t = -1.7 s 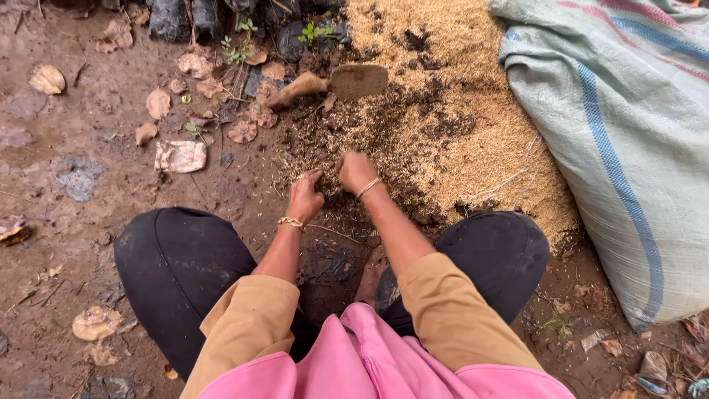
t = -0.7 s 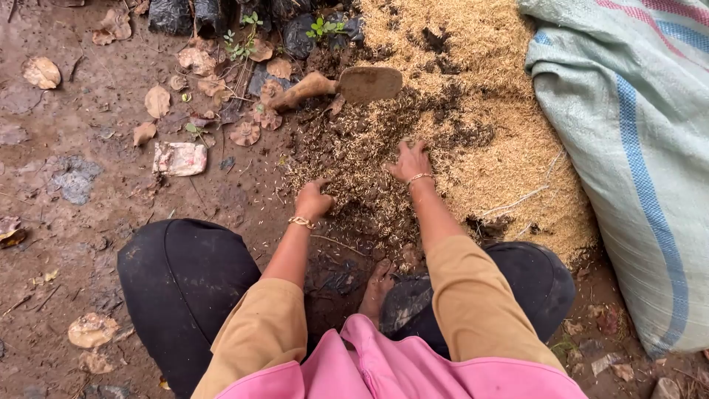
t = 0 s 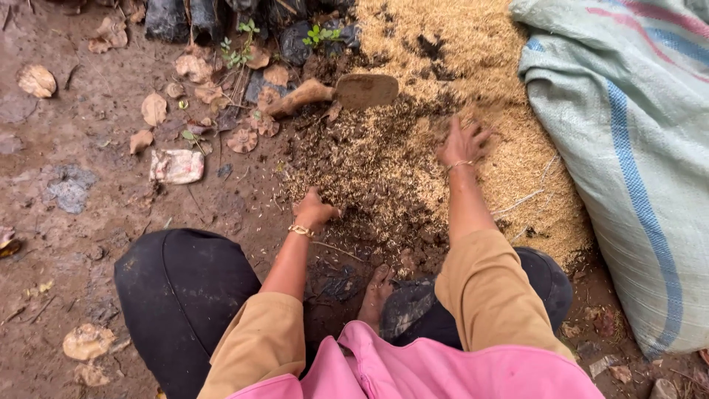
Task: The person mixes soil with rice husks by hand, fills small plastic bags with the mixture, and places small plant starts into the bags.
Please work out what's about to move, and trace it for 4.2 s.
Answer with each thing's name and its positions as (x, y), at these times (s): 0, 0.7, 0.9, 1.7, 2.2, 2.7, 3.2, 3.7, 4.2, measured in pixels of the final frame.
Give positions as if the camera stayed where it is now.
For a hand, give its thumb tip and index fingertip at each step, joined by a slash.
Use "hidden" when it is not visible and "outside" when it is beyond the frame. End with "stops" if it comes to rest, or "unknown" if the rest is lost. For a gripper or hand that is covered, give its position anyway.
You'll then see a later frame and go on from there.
left hand: (342, 221)/(324, 196) (337, 211)/(330, 193) (337, 211)/(331, 194) (322, 211)/(321, 189) (328, 203)/(325, 189) (330, 204)/(322, 194) (340, 197)/(326, 190) (332, 207)/(318, 195) (328, 210)/(312, 199)
right hand: (440, 146)/(454, 119) (397, 148)/(416, 121) (392, 158)/(405, 141) (427, 98)/(444, 95) (415, 139)/(420, 130) (372, 179)/(366, 153) (379, 166)/(386, 142) (404, 150)/(395, 138) (388, 169)/(397, 140)

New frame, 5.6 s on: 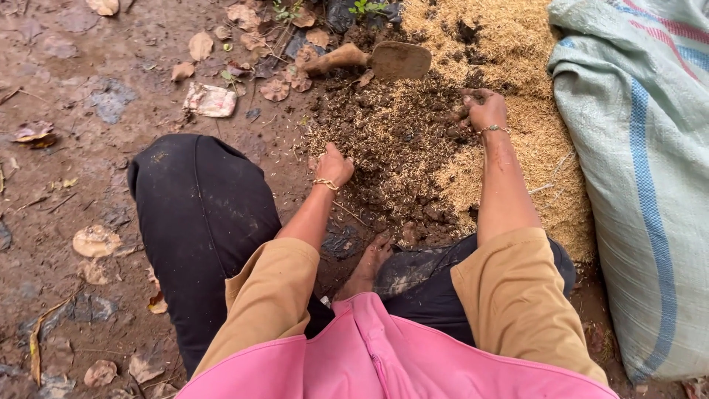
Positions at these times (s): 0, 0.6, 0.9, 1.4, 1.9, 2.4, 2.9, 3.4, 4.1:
black plastic planting bag topped with soil and husks: (345, 166) (353, 166) (356, 172) (349, 163) (346, 161) (358, 158) (350, 172) (348, 163) (348, 163)
left hand: (354, 164)/(340, 158) (360, 160)/(340, 134) (360, 167)/(340, 142) (356, 161)/(332, 136) (355, 160)/(335, 135) (363, 154)/(348, 131) (377, 155)/(362, 133) (398, 144)/(382, 119) (396, 151)/(390, 120)
right hand: (457, 107)/(459, 101) (436, 142)/(432, 131) (504, 79)/(489, 101) (445, 163)/(454, 156) (466, 81)/(482, 92) (462, 97)/(466, 108) (410, 140)/(434, 112) (464, 106)/(482, 109) (447, 112)/(475, 116)

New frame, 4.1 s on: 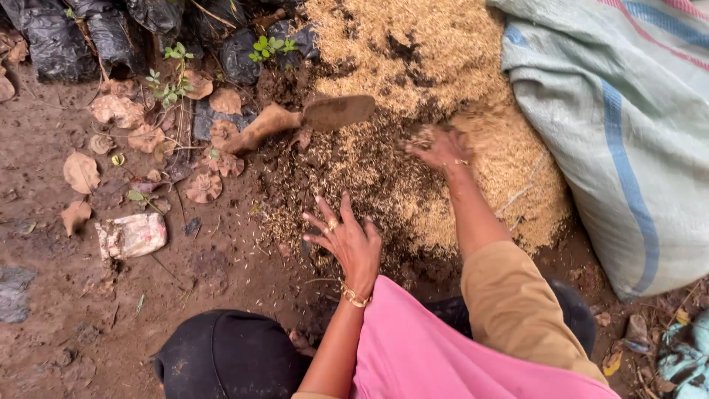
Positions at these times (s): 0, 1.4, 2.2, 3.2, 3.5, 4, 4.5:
black plastic planting bag topped with soil and husks: (319, 250) (322, 254) (316, 246) (330, 258) (320, 267) (316, 256) (314, 251)
left hand: (365, 225)/(346, 195) (329, 241)/(307, 226) (328, 242)/(308, 228) (335, 248)/(308, 234) (327, 257)/(297, 241) (330, 243)/(302, 229) (321, 245)/(309, 240)
right hand: (400, 149)/(430, 136) (417, 148)/(424, 135) (363, 211)/(362, 170) (426, 155)/(416, 161) (458, 113)/(453, 111) (381, 179)/(389, 163) (386, 155)/(383, 159)

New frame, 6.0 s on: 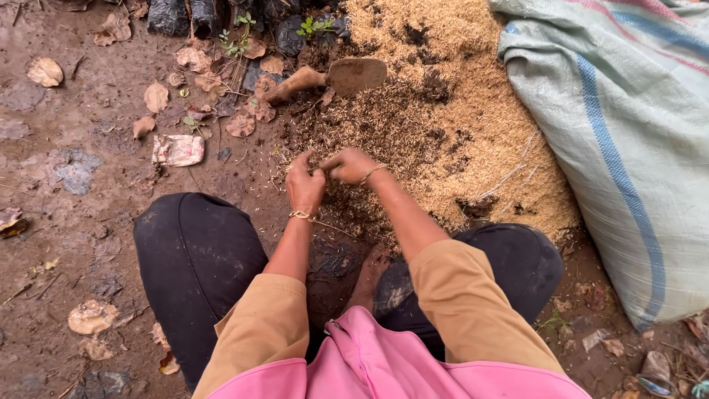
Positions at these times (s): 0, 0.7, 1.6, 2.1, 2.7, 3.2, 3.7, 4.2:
black plastic planting bag topped with soil and husks: (320, 183) (320, 189) (309, 193) (229, 199) outside outside outside outside
left hand: (318, 176)/(312, 156) (322, 185)/(319, 175) (326, 146)/(310, 145) (317, 185)/(318, 172) (75, 198)/(15, 156) outside outside outside
right hand: (337, 177)/(328, 173) (365, 161)/(361, 149) (366, 151)/(356, 141) (363, 165)/(382, 146) (386, 169)/(405, 149) (388, 159)/(408, 146) (395, 148)/(419, 137) (399, 151)/(416, 144)

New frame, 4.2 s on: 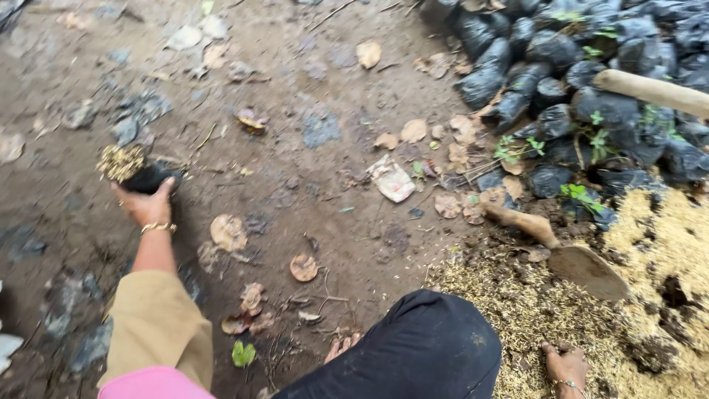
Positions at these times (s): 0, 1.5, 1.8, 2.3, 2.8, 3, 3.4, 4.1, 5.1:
black plastic planting bag topped with soil and husks: (144, 174) (158, 191) (181, 186) stops
black plastic planting bag partly filled with soil: (508, 109) (508, 109) (508, 109) (508, 109) (520, 130) (549, 184) (587, 304) (558, 341) (450, 315)
left hand: (172, 174)/(109, 179) (191, 189)/(136, 198) (293, 176)/(258, 177) (509, 124)/(485, 99) (511, 147)/(510, 118) (548, 190)/(537, 165) (602, 315)/(580, 274) (584, 363)/(582, 319) (440, 301)/(434, 289)
right hand: (545, 341)/(564, 351) (542, 345)/(566, 353) (562, 324)/(591, 332) (530, 298)/(563, 318) (531, 296)/(564, 318) (556, 278)/(604, 288) (531, 332)/(588, 290) (598, 376)/(574, 324) (475, 324)/(469, 324)

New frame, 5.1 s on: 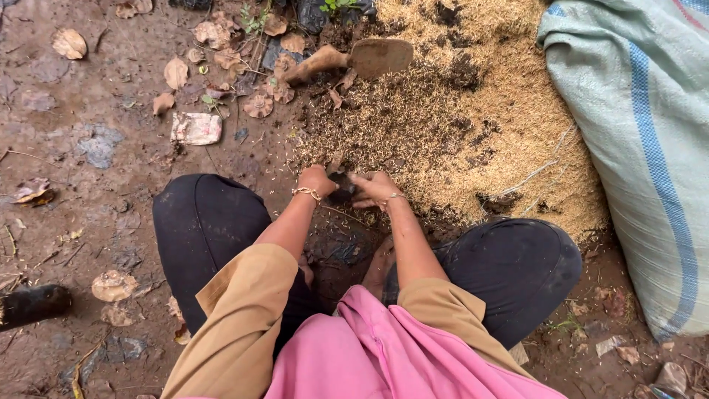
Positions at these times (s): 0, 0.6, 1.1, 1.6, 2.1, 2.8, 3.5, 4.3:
black plastic planting bag partly filled with soil: (340, 186) (342, 180) (347, 116) (350, 125) (343, 136) (339, 174) (338, 172) (349, 170)
left hand: (330, 182)/(323, 179) (328, 202)/(345, 164) (346, 128)/(343, 108) (342, 106)/(346, 113) (345, 117)/(335, 128) (332, 176)/(324, 167) (329, 175)/(333, 166) (340, 173)/(336, 155)
right hand: (349, 176)/(355, 179) (346, 179)/(347, 181) (397, 119)/(382, 117) (384, 135)/(396, 87) (365, 145)/(368, 139) (336, 177)/(348, 168) (345, 178)/(344, 163) (400, 155)/(408, 132)

